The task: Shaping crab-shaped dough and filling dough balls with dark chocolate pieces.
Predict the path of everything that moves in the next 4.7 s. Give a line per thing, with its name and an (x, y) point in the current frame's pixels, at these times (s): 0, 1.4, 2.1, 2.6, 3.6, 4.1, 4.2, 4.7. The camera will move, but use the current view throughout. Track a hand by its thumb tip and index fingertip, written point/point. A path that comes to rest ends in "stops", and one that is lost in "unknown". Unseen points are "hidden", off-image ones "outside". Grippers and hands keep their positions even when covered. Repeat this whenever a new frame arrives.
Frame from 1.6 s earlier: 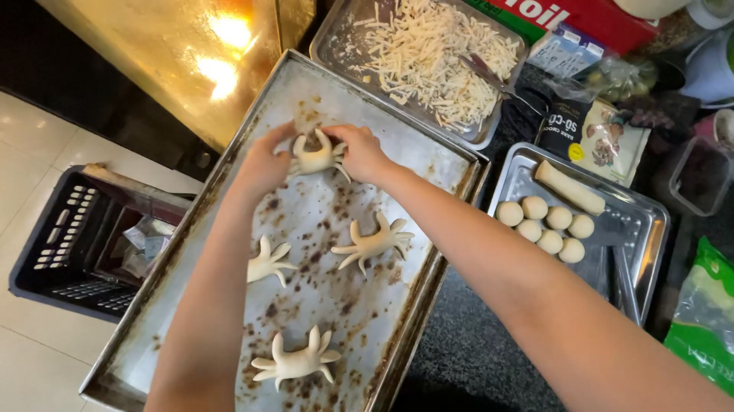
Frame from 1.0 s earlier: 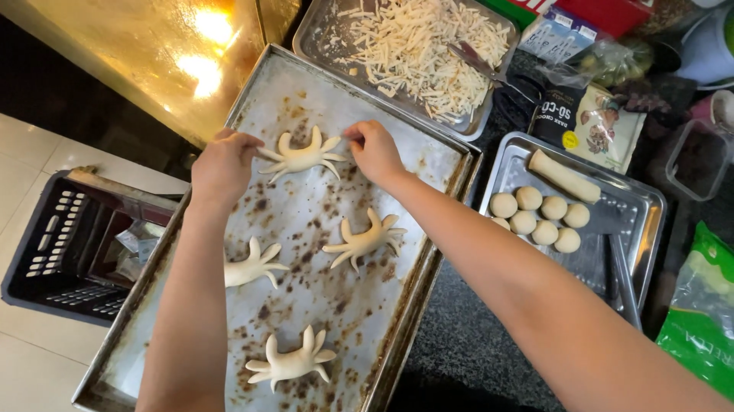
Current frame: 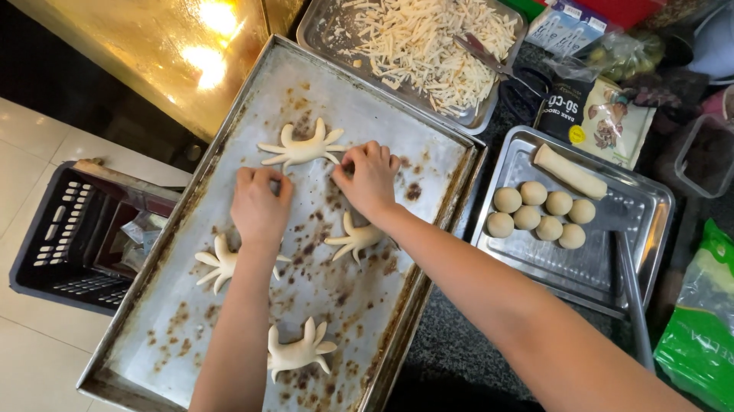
crab-shaped dough: (303, 149) (285, 149) (251, 152) (272, 149) outside outside outside outside
large stained baking tray: (289, 232) (289, 232) (238, 318) (281, 344) outside outside outside outside
left hand: (283, 178)/(277, 178) (279, 131)/(285, 129) (123, 277)/(111, 269) (119, 253)/(114, 251) unknown
right hand: (337, 169)/(346, 165) (357, 201)/(355, 196) (367, 293)/(374, 277) (374, 319)/(369, 300) outside outside outside outside

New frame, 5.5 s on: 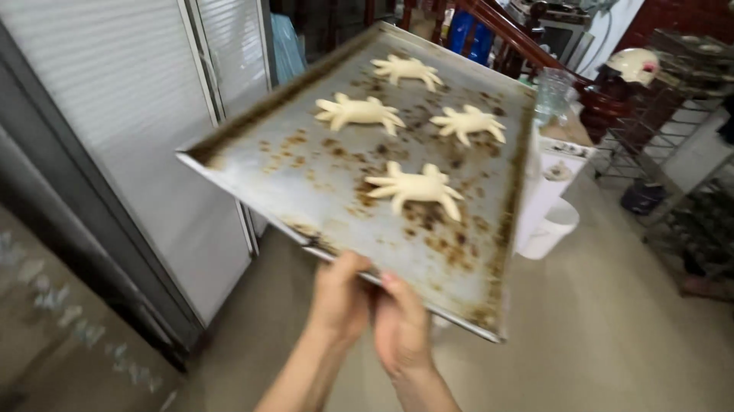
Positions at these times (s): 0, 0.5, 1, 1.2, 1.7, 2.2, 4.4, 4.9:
crab-shaped dough: (406, 70) outside outside outside outside outside hidden hidden
large stained baking tray: (390, 160) (421, 58) (384, 42) (374, 35) (325, 18) (260, 20) hidden hidden
white ribbed cabinet door: (132, 149) (132, 149) (83, 137) (78, 132) (72, 116) outside outside outside
left hand: (364, 257)/(364, 224) (305, 169)/(312, 151) (179, 101)/(160, 97) (185, 102)/(161, 94) (199, 127)/(171, 119) (46, 286)/(17, 281) outside outside
right hand: (393, 278)/(392, 249) (443, 146)/(446, 126) (445, 98)/(451, 76) (434, 86)/(440, 63) (413, 72)/(407, 54) (360, 70)/(350, 41) outside (146, 66)/(146, 77)

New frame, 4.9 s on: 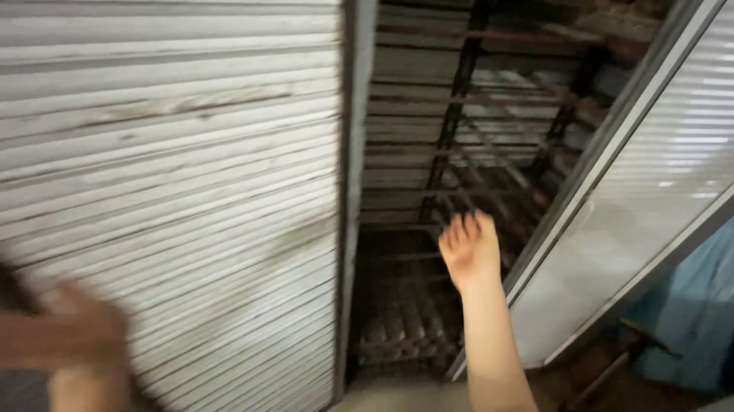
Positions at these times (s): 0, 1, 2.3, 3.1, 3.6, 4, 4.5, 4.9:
white ribbed cabinet door: (183, 195) (414, 373) (396, 299) stops
left hand: (156, 278)/(140, 240) outside outside outside outside outside outside outside
right hand: (478, 213)/(469, 220) outside outside outside outside outside outside outside

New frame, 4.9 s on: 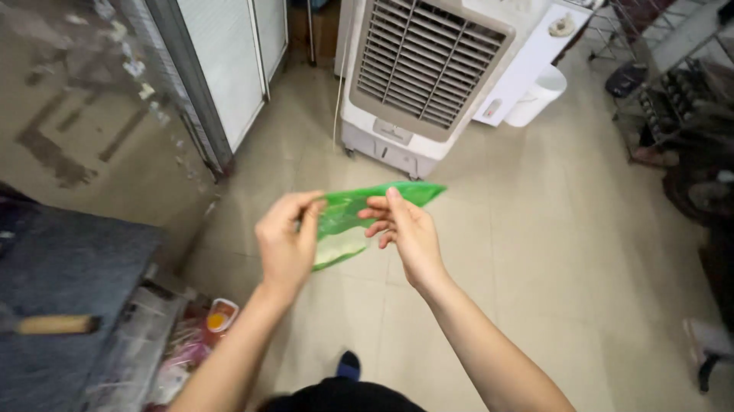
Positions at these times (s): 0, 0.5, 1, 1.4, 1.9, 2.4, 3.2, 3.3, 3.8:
green mozzarella bag: (356, 220) (396, 117) outside outside outside outside outside outside outside
left hand: (321, 207)/(323, 198) (367, 101)/(369, 93) outside outside outside outside outside outside outside
right hand: (391, 197)/(370, 208) (378, 99)/(381, 91) outside outside outside outside unknown

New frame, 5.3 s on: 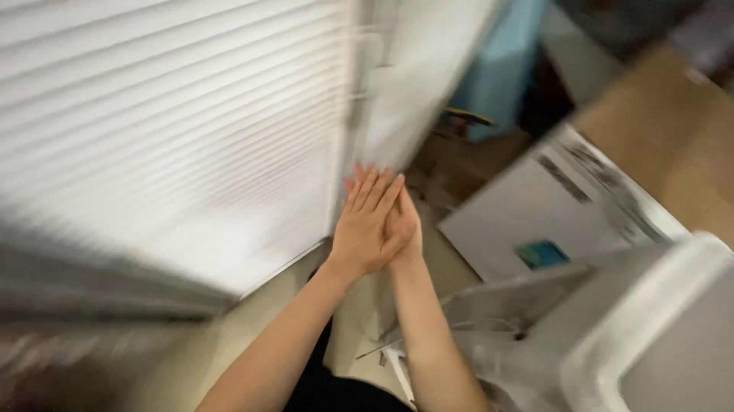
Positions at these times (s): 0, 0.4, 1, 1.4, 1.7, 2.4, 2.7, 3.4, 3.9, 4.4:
left hand: (409, 225)/(396, 178) (150, 300)/(153, 315) outside outside outside outside outside outside outside outside
right hand: (402, 188)/(370, 170) (236, 284)/(225, 288) outside outside outside outside outside outside outside outside

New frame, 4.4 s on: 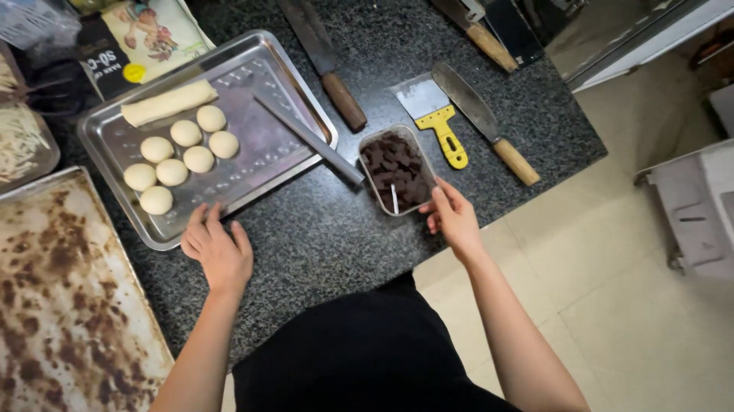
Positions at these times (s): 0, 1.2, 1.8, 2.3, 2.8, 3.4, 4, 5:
clear tub of dark chocolate pieces: (397, 171) (395, 156) (410, 160) stops
dough ball: (224, 144) (281, 195) (310, 215) (330, 229) (337, 216) (352, 224) (344, 231) (373, 219)
dark chocolate piece: hidden hidden hidden hidden hidden (423, 196) (436, 180) (393, 205)
left hand: (238, 224)/(217, 204) (290, 205)/(283, 182) (358, 220)/(331, 185) (339, 226)/(317, 203) (349, 243)/(342, 224) (362, 226)/(354, 220) (342, 219)/(353, 222) (349, 206)/(371, 209)
right hand: (437, 190)/(432, 178) (380, 203)/(382, 194) (438, 189)/(451, 171) (417, 176)/(417, 161) (414, 173)/(420, 161) (420, 207)/(432, 190) (435, 190)/(444, 177) (398, 216)/(401, 198)

